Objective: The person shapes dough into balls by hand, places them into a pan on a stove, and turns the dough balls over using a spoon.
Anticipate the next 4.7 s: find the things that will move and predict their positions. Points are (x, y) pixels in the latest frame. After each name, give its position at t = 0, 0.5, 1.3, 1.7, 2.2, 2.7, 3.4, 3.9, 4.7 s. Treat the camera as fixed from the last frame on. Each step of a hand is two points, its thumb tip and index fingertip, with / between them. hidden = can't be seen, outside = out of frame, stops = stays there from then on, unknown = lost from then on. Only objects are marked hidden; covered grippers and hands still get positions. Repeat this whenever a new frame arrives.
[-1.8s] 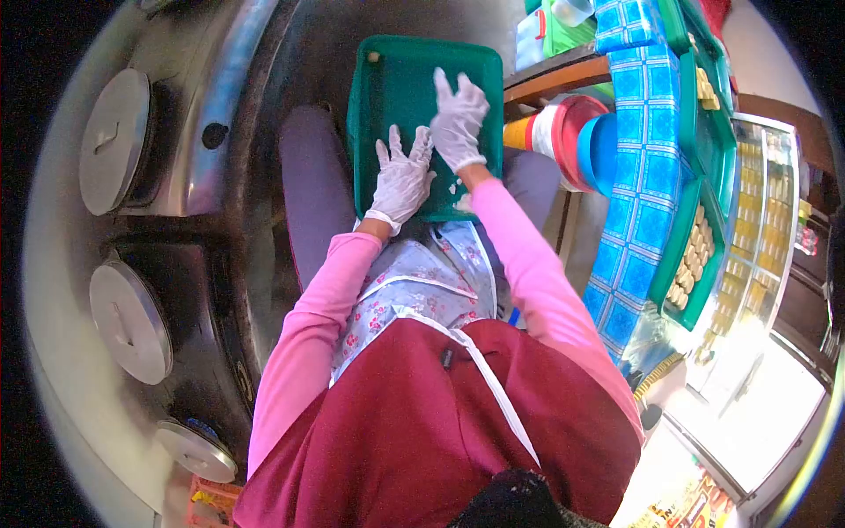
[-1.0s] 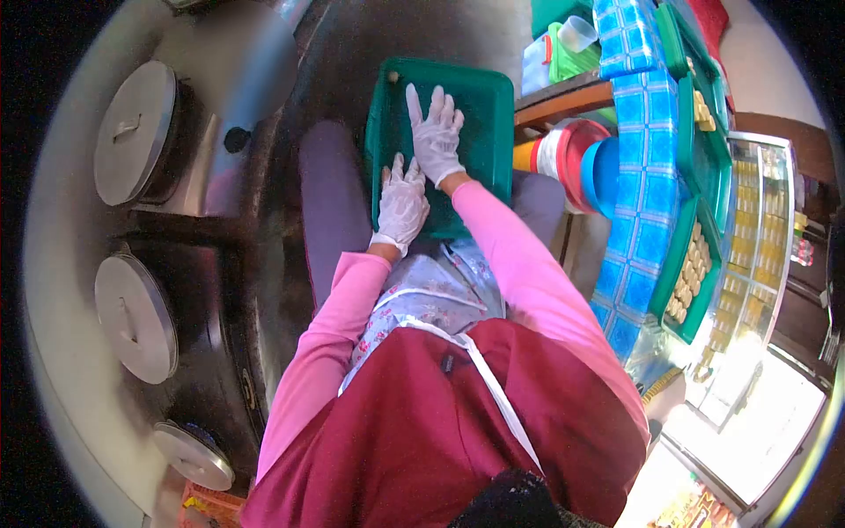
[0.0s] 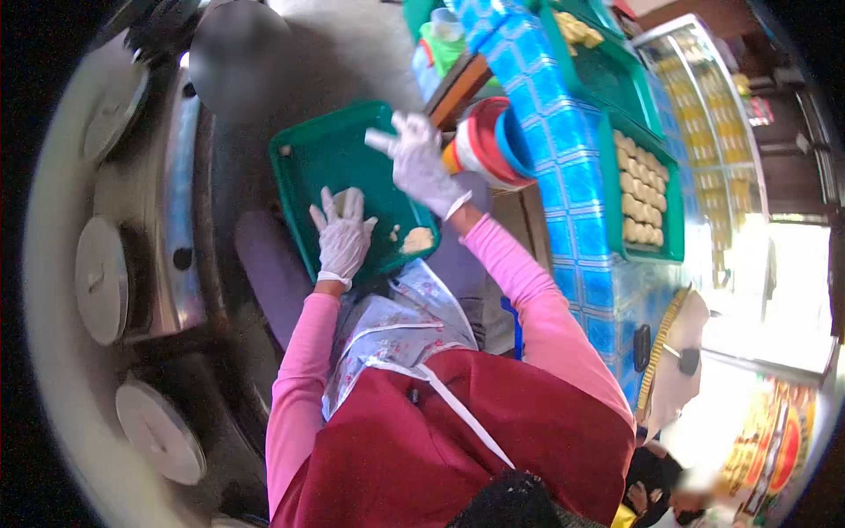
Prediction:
pale dough piece: (346, 201) (347, 202) (345, 202) (345, 204) (343, 211) (346, 202) (353, 202) (352, 204) (374, 211)
round yellow filling piece: hidden hidden (583, 42) (351, 191) (342, 205) (347, 198) (356, 203) (355, 203) (374, 212)
left hand: (371, 223)/(356, 194) (375, 234)/(353, 199) (351, 213)/(338, 199) (342, 206)/(337, 211) (337, 210)/(330, 212) (329, 200)/(332, 201) (346, 195)/(347, 193) (345, 201)/(347, 196) (363, 208)/(372, 199)
right hand: (402, 151)/(386, 140) (579, 48)/(578, 45) (578, 39)/(590, 29) (352, 187)/(350, 176) (343, 205)/(341, 200) (342, 205)/(344, 197) (356, 190)/(353, 193) (367, 190)/(361, 194) (392, 196)/(380, 187)

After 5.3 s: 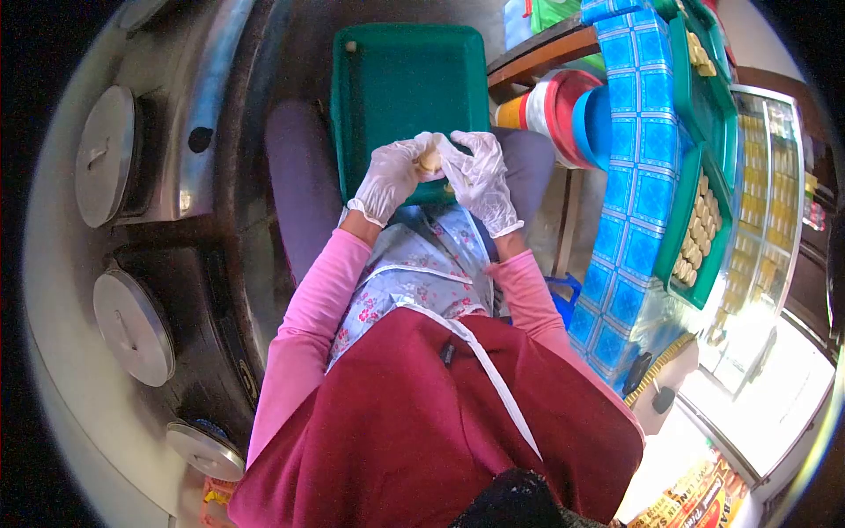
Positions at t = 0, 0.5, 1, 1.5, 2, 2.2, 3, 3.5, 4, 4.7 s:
pale dough piece: (429, 160) (437, 159) (438, 156) (445, 160) (443, 145) (447, 146) (429, 163) (426, 156) (422, 146) (443, 146)
left hand: (428, 139)/(434, 141) (434, 140)/(441, 140) (426, 142)/(436, 144) (434, 147)/(438, 144) (429, 134)/(436, 134) (437, 138)/(449, 134) (426, 143)/(431, 143) (419, 139)/(428, 137) (425, 145)/(431, 137) (429, 126)/(454, 128)
right hand: (447, 162)/(442, 141) (426, 169)/(450, 132) (475, 126)/(421, 126) (457, 147)/(451, 143) (445, 168)/(446, 148) (460, 156)/(459, 138) (443, 151)/(439, 141) (442, 157)/(435, 144) (436, 164)/(438, 137) (489, 134)/(465, 101)

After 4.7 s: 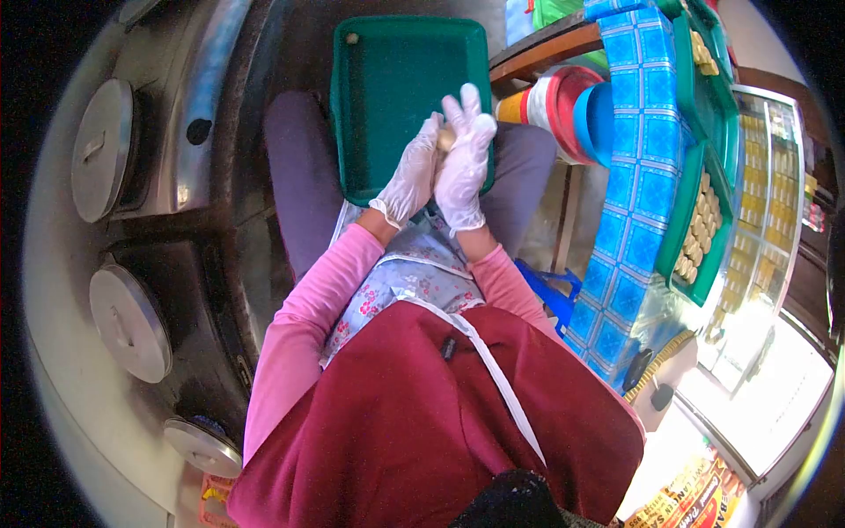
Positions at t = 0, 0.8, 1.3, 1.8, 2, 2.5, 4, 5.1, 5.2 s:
small pale dough piece: (353, 38) (353, 38) (353, 38) (353, 38) (353, 38) (353, 38) (353, 38) (394, 122) (398, 130)
left hand: (431, 118)/(456, 121) (432, 127)/(448, 123) (434, 130)/(446, 129) (442, 137)/(447, 134) (448, 137)/(451, 134) (450, 139)/(454, 137) (380, 123)/(402, 128) (343, 118)/(359, 116) (330, 112)/(345, 107)
right hand: (492, 126)/(468, 93) (444, 149)/(478, 106) (455, 145)/(462, 128) (462, 142)/(472, 120) (463, 140)/(471, 117) (464, 147)/(467, 129) (717, 247)/(716, 248) (405, 104)/(411, 104) (401, 129)/(404, 133)

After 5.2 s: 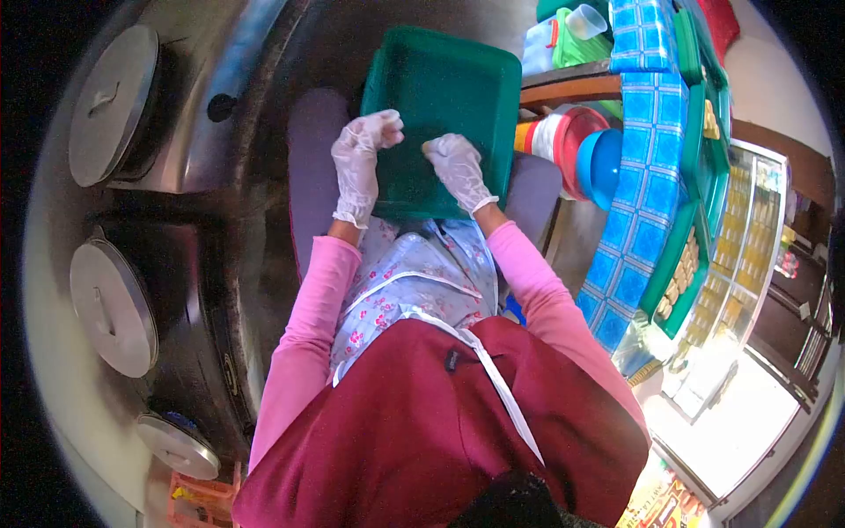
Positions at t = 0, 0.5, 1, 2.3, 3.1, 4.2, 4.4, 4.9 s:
small pale dough piece: (426, 148) (432, 142) (437, 136) (446, 133) stops
left hand: (379, 120)/(392, 118) (434, 165)/(444, 133) (419, 167)/(425, 138) (445, 176)/(451, 136) (437, 171)/(438, 133) (451, 174)/(452, 128) (456, 170)/(457, 125) (456, 159)/(454, 119)
right hand: (432, 148)/(434, 152) (451, 134)/(446, 138) (448, 102)/(442, 64) (461, 160)/(450, 132) (466, 152)/(452, 125) (732, 137)/(733, 129) (706, 133)/(705, 136) (693, 125)/(692, 132)

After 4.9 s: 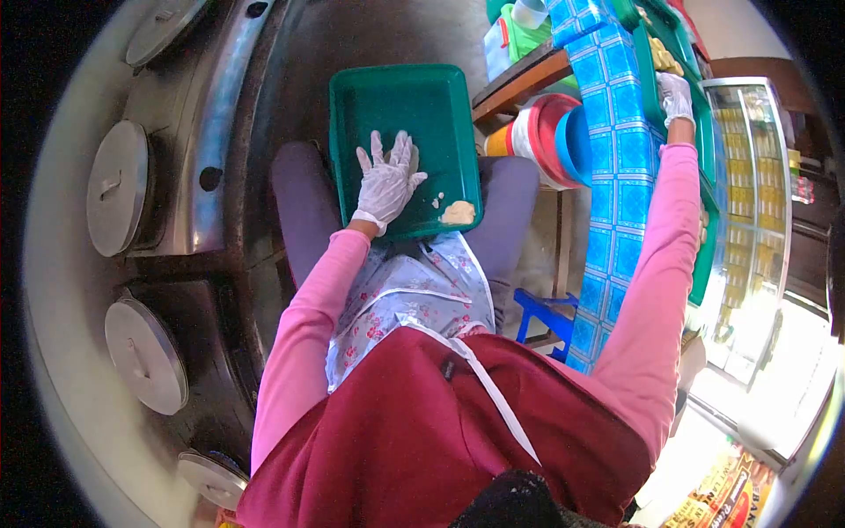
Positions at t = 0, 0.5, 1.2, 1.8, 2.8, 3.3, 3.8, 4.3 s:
right hand: (650, 70)/(653, 78) (657, 76)/(655, 77) (659, 78)/(661, 86) (659, 92)/(660, 81) (660, 95)/(657, 88) (658, 103)/(660, 98) (663, 101)/(671, 111) (665, 80)/(668, 89)

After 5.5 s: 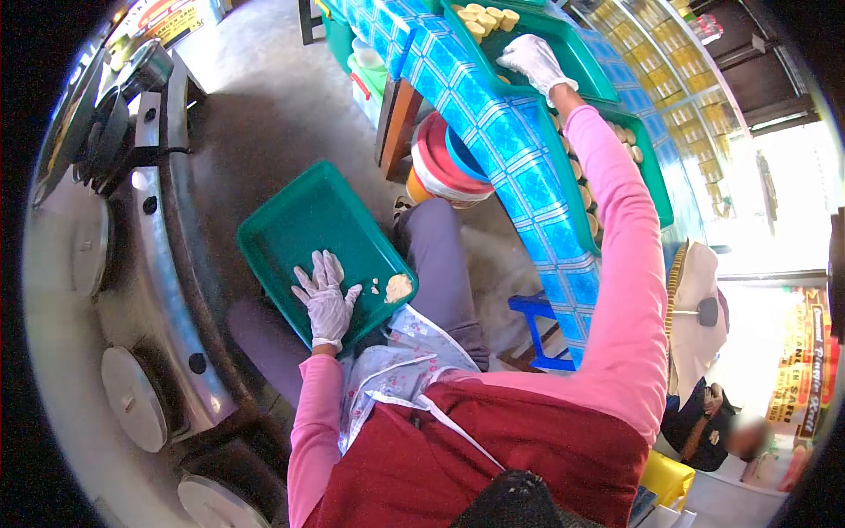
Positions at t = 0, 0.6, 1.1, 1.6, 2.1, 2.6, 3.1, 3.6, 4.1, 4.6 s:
right hand: (499, 55)/(512, 60) (492, 43)/(512, 51) (508, 65)/(492, 47) (499, 54)/(502, 50) (511, 67)/(499, 53) (502, 57)/(497, 51) (501, 63)/(498, 49) (510, 48)/(507, 40) (503, 35)/(522, 34) (519, 37)/(536, 43)

